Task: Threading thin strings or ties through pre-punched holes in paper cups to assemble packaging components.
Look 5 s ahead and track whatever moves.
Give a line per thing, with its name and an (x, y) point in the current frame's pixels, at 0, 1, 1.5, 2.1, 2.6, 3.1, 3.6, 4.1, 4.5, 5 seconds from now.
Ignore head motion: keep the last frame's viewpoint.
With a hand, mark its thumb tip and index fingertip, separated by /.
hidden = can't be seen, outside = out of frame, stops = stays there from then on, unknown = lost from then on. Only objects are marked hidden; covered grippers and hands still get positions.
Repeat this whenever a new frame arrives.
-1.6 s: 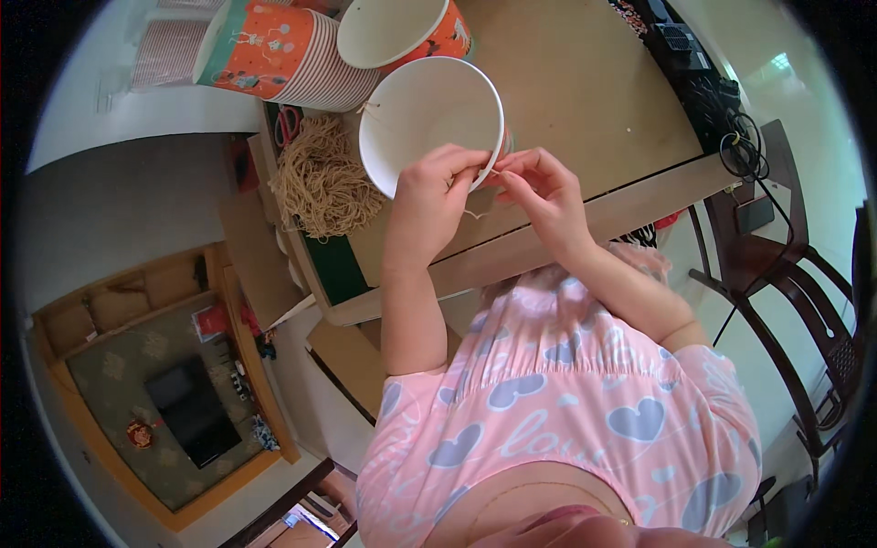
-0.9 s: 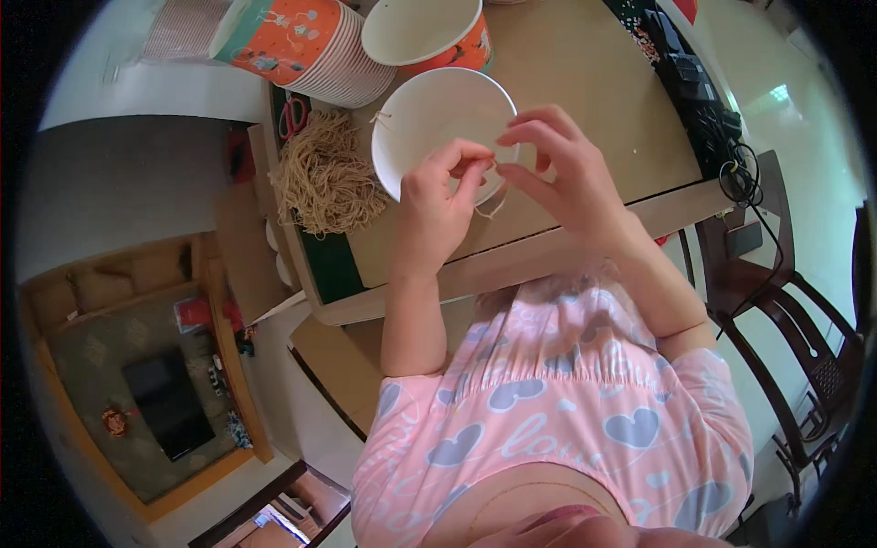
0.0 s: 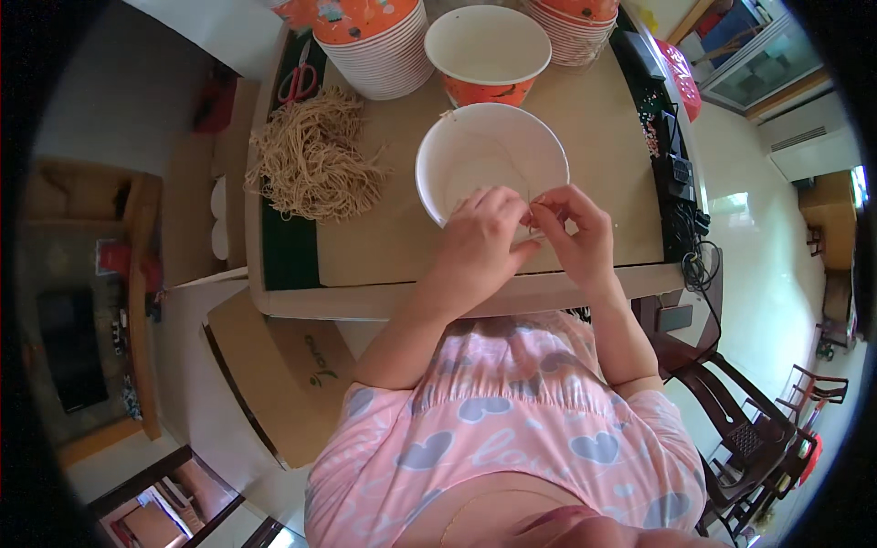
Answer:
tan paper string: (529, 222) (523, 228) (531, 212) (535, 218) (544, 208) (535, 196) (529, 205) (529, 202) (508, 201) (507, 200)
left hand: (528, 242)/(523, 210) (494, 224)/(510, 224) (532, 226)/(528, 223) (521, 227)/(521, 223) (536, 200)/(536, 212) (528, 192)/(531, 201) (521, 206)/(521, 204) (515, 204)/(523, 198) (487, 200)/(489, 194) (491, 198)/(495, 187)
right hand: (536, 210)/(537, 206) (550, 200)/(546, 196) (544, 206)/(537, 203) (538, 205)/(534, 201) (545, 212)/(553, 206) (538, 210)/(542, 195) (535, 212)/(534, 203) (534, 208)/(537, 203) (519, 219)/(527, 198) (516, 210)/(520, 202)

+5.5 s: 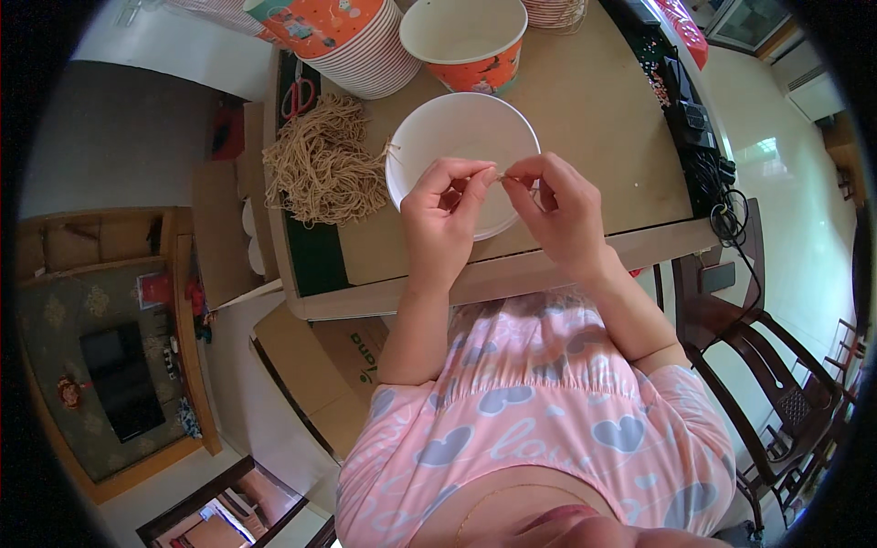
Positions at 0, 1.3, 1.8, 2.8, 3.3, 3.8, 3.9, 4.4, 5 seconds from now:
orange paper cup with white interior: (463, 151) (471, 156) (470, 161) (472, 167) (492, 192) (495, 203) (497, 201) (503, 206) (544, 188)
tan paper string: (500, 177) (506, 178) (508, 179) (513, 168) (500, 169) (496, 157) (486, 140) hidden hidden
left hand: (488, 173)/(488, 170) (494, 174)/(492, 169) (498, 175)/(493, 175) (504, 178)/(498, 181) (424, 162)/(431, 171) (467, 174)/(465, 172) (438, 164)/(435, 161) (437, 180)/(448, 183) (430, 170)/(430, 165)
right hand: (509, 184)/(514, 172) (514, 185)/(519, 173) (517, 188)/(520, 175) (519, 181)/(522, 173) (567, 191)/(572, 186) (527, 164)/(523, 151) (531, 133)/(530, 126) (528, 149)/(513, 153) (574, 115)/(551, 88)

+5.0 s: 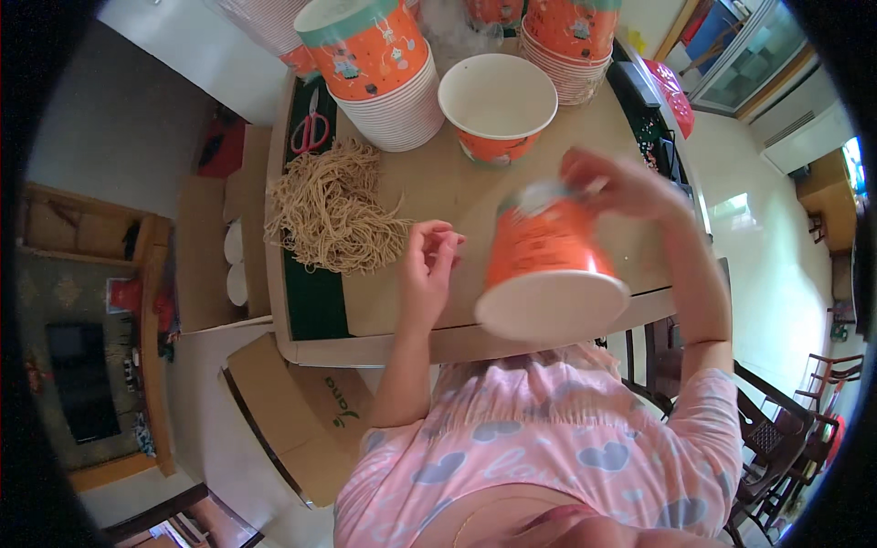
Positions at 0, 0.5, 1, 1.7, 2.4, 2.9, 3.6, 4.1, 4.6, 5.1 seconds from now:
orange paper cup with white interior: (551, 263) outside outside (569, 15) (571, 39) (571, 39) (571, 39) hidden hidden hidden
orange paper cup with white interior: (497, 105) (497, 105) (497, 105) (497, 105) (523, 162) (532, 201) (532, 201) (532, 201) (532, 201) (527, 194)
tan paper string: hidden hidden hidden hidden hidden hidden hidden (514, 298) (458, 273) (511, 298)
left hand: (449, 237)/(448, 232) (427, 251)/(430, 247) (418, 255)/(421, 253) (433, 265)/(437, 263) (389, 262)/(386, 259) (390, 219)/(392, 213) (497, 323)/(496, 321) (499, 299)/(494, 286) (532, 295)/(534, 286) (537, 242)/(548, 238)
right hand: (586, 199)/(569, 172) outside outside (620, 17)/outside (544, 220)/(534, 215) (579, 280)/(574, 262) (498, 350)/(491, 297) (534, 299)/(533, 298) (538, 296)/(541, 295) (554, 258)/(552, 258)

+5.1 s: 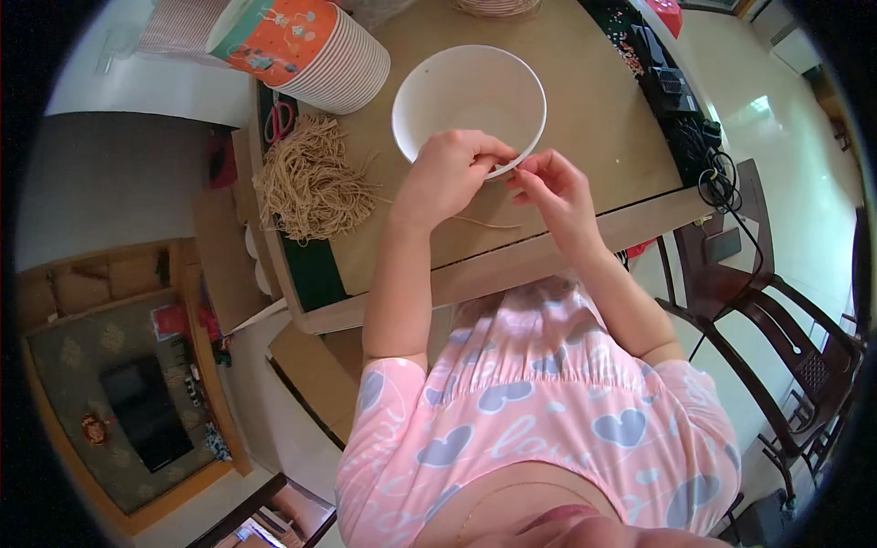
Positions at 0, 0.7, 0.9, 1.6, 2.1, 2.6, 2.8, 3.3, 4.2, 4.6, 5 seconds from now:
orange paper cup with white interior: (469, 110) (458, 117) (457, 116) (453, 121) (445, 136) (442, 135) (446, 135) (443, 140) (429, 149) (434, 144) (417, 155)
tan paper string: (482, 223) (483, 222) (480, 222) (478, 195) (491, 178) (499, 179) (507, 156) (500, 149) (495, 179) (480, 167) (468, 166)
left hand: (493, 157)/(508, 150) (503, 165)/(507, 161) (497, 159)/(499, 152) (483, 136)/(487, 138) (487, 140)/(490, 138) (510, 155)/(503, 152) (507, 156)/(503, 158) (507, 152)/(502, 154) (488, 185)/(486, 175) (467, 155)/(473, 162) (456, 151)/(472, 161)
right hand: (520, 170)/(520, 172) (518, 169)/(517, 169) (518, 168)/(516, 169) (474, 243)/(467, 230) (491, 158)/(500, 141) (502, 137)/(501, 135) (523, 99)/(518, 92) (516, 133)/(516, 123) (491, 156)/(494, 150) (487, 163)/(493, 156) (482, 164)/(482, 150)

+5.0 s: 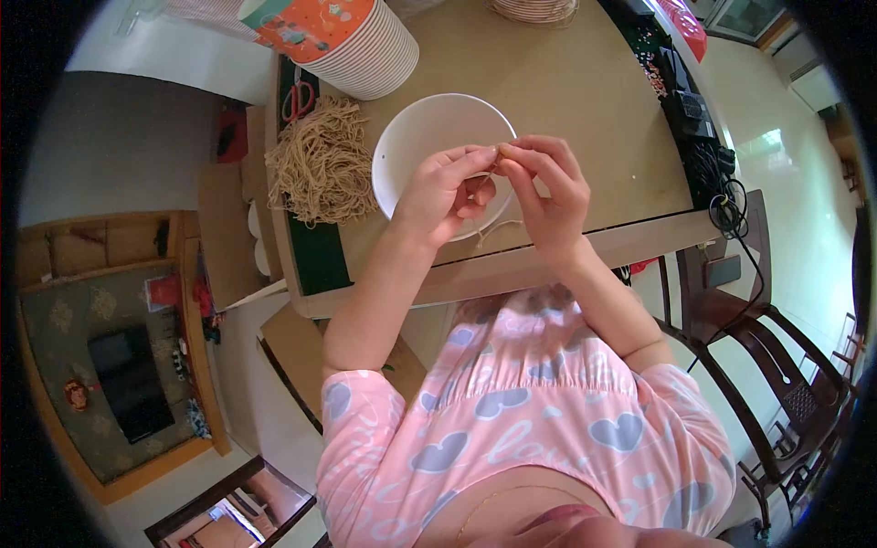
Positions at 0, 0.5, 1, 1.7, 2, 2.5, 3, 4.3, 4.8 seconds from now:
tan paper string: (493, 164) (491, 167) (476, 173) (463, 181) (463, 181) (453, 181) (458, 181) (472, 175) (485, 166)
left hand: (484, 148)/(498, 160) (478, 169)/(484, 168) (462, 171)/(469, 159) (448, 182)/(444, 177) (454, 183)/(450, 178) (438, 184)/(437, 180) (443, 183)/(441, 176) (464, 171)/(460, 176) (466, 180)/(460, 168)
right hand: (508, 164)/(509, 151) (516, 171)/(500, 147) (487, 176)/(491, 169) (475, 189)/(480, 172) (475, 187)/(477, 175) (467, 191)/(469, 177) (472, 190)/(477, 180) (479, 186)/(485, 174) (499, 176)/(501, 174)

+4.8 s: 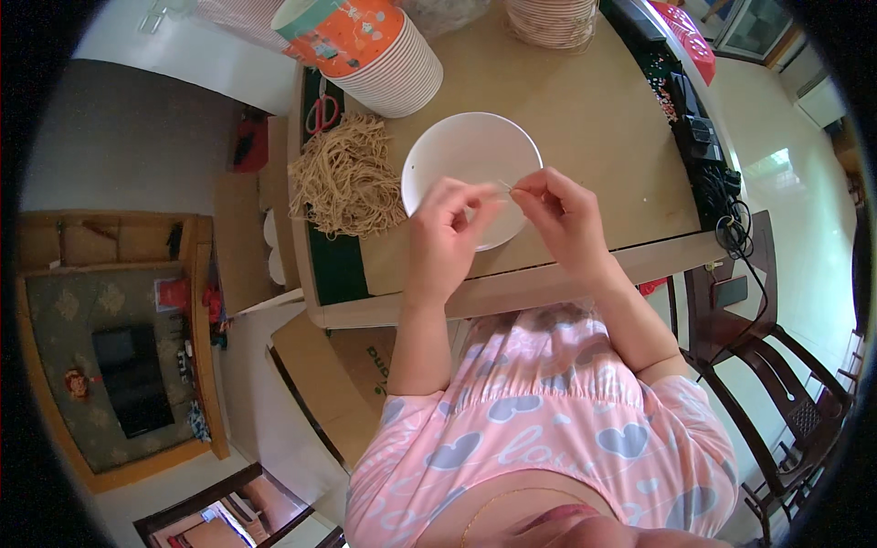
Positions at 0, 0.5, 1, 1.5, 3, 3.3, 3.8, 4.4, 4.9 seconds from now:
orange paper cup with white interior: (473, 170) (455, 169) (457, 174) (489, 187) (519, 149) (496, 139) (497, 141) (494, 138) (490, 141)
tan paper string: (504, 188) (527, 195) (505, 214) (443, 148) (487, 168) (539, 232) (543, 214) (525, 217) (514, 223)
left hand: (487, 201)/(481, 189) (518, 201)/(515, 201) (495, 189)/(496, 192) (348, 185)/(369, 189) (520, 223)/(525, 203) (524, 193)/(528, 176) (545, 201)/(530, 216) (520, 178)/(530, 172) (526, 181)/(530, 177)
right hand: (517, 198)/(519, 196) (530, 200)/(532, 193) (533, 209)/(534, 197) (537, 134)/(539, 122) (615, 251)/(624, 239) (579, 230)/(582, 195) (548, 230)/(552, 221) (539, 193)/(542, 193) (537, 192)/(541, 190)

